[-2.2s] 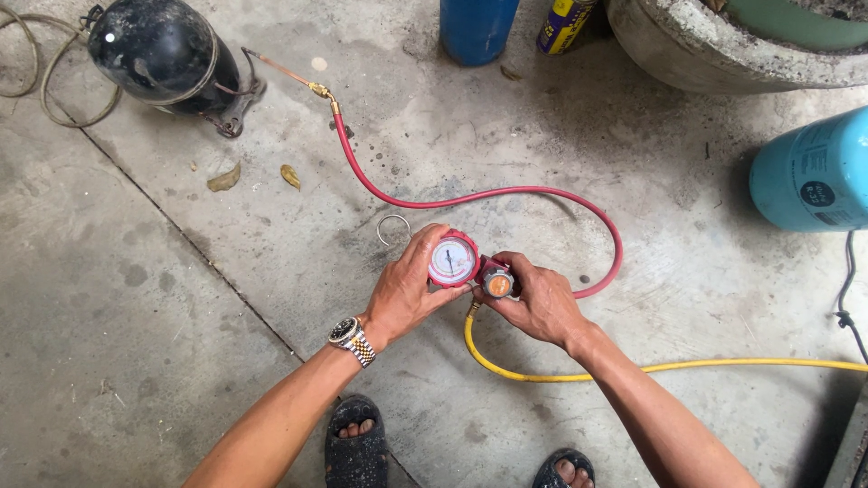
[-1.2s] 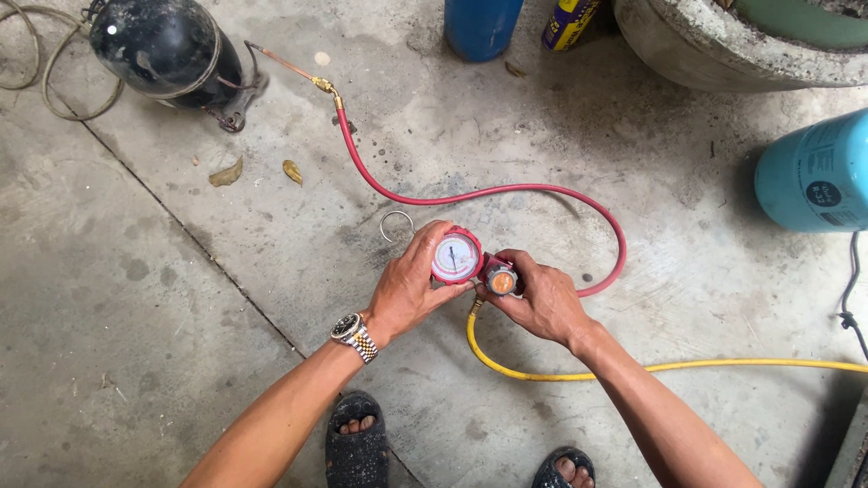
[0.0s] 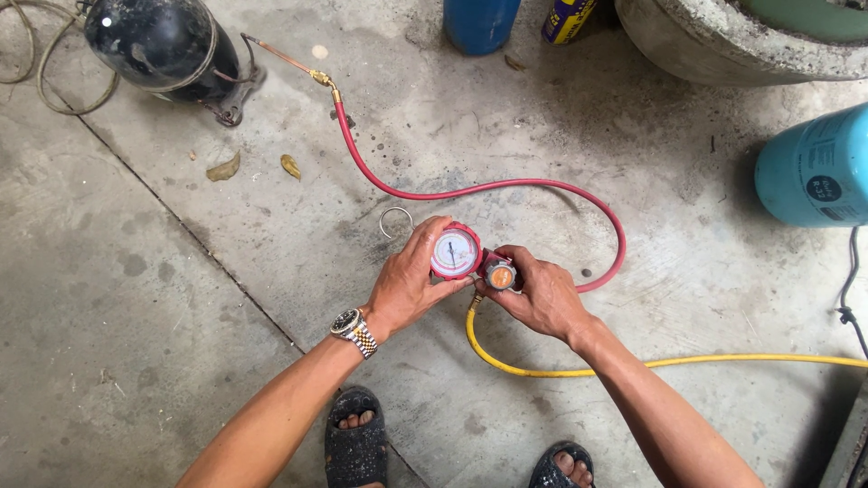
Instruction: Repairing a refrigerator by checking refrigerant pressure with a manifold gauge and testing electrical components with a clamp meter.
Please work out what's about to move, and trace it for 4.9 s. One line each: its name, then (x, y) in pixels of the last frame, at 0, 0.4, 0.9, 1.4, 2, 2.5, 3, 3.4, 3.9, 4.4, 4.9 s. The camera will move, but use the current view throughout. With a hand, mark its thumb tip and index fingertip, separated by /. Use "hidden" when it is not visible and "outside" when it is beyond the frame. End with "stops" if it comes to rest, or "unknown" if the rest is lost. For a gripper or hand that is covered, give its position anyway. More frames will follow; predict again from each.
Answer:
red manifold gauge with hoses: (464, 255) (463, 255) (463, 255) (463, 256) (464, 255) (464, 254) (465, 255) (464, 255) (470, 256) (501, 218) (471, 240)
left hand: (468, 280)/(452, 217) (468, 280)/(452, 218) (468, 280)/(450, 218) (468, 281)/(452, 219) (468, 280)/(451, 216) (469, 279)/(452, 214) (469, 279)/(452, 216) (470, 280)/(452, 215) (471, 280)/(450, 217) (444, 264)/(437, 239) (464, 289)/(421, 210)
right hand: (480, 290)/(496, 256) (480, 290)/(496, 258) (479, 290)/(495, 257) (479, 290)/(495, 258) (479, 288)/(496, 257) (478, 288)/(496, 255) (481, 289)/(497, 255) (481, 289)/(497, 255) (493, 290)/(501, 243) (514, 246)/(515, 234) (509, 271)/(510, 237)

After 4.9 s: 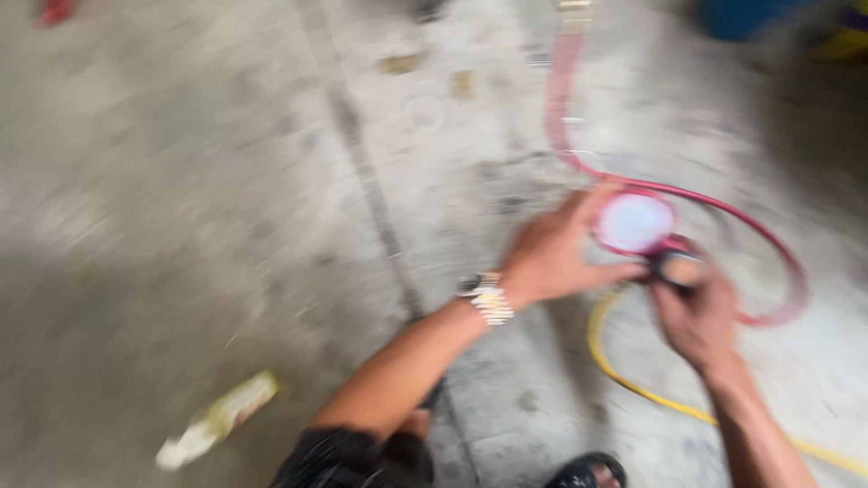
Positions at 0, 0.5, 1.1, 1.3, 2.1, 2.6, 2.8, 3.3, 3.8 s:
red manifold gauge with hoses: (643, 230) (634, 231) (629, 235) stops
left hand: (637, 277)/(620, 179) (643, 269)/(637, 169) (629, 266)/(628, 184) (630, 266)/(627, 183) (624, 266)/(624, 182) (624, 264)/(623, 179) stops
right hand: (653, 276)/(671, 244) (638, 272)/(671, 238) (633, 277)/(665, 242) stops

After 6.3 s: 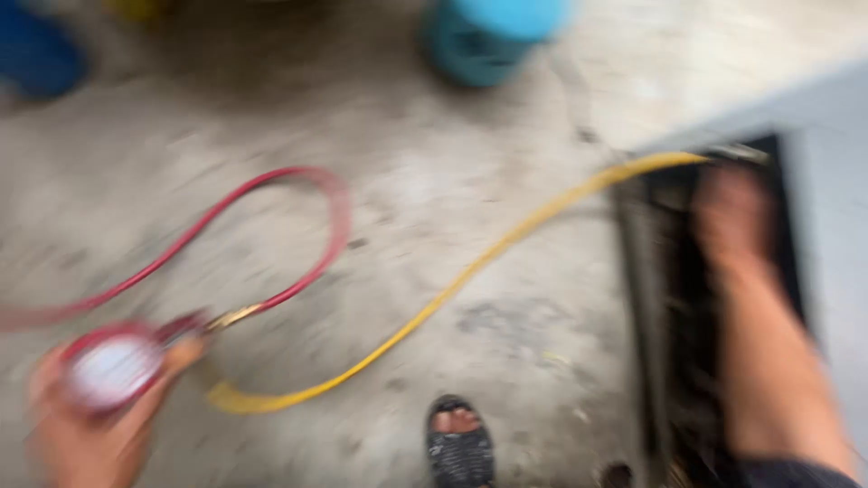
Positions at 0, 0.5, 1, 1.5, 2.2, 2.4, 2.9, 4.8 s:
red manifold gauge with hoses: (125, 363) (159, 352) (145, 357) (145, 363) (190, 333) (203, 326) (217, 321) (208, 330)
left hand: (184, 355)/(94, 341) (182, 372)/(87, 329) (169, 382)/(71, 340) (166, 385)/(72, 343) (193, 365)/(127, 325) (206, 354)/(155, 318) (216, 345)/(174, 311) unknown

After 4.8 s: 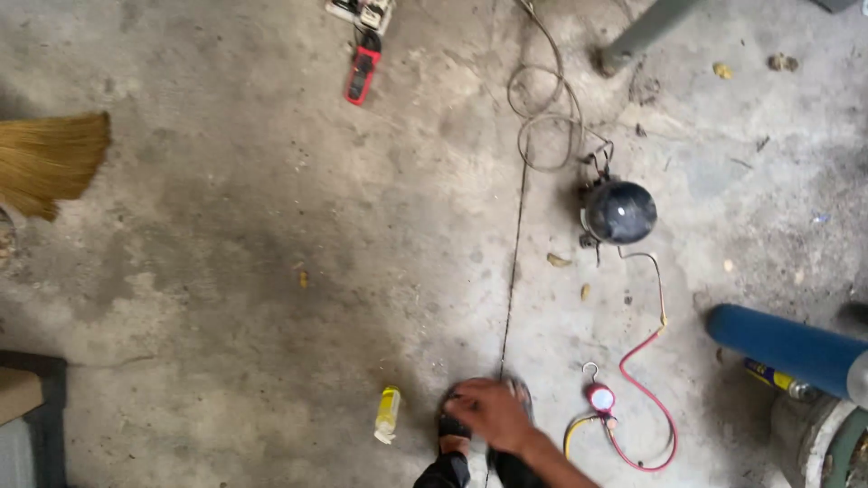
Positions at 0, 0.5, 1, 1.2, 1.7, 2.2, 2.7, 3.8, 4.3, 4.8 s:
right hand: (448, 404)/(454, 403) (467, 210)/(474, 195) (346, 54)/(352, 46) (334, 38)/(342, 36) (386, 66)/(395, 64) (371, 80)/(378, 79) (363, 73)/(369, 73) (366, 105)/(372, 107) stops

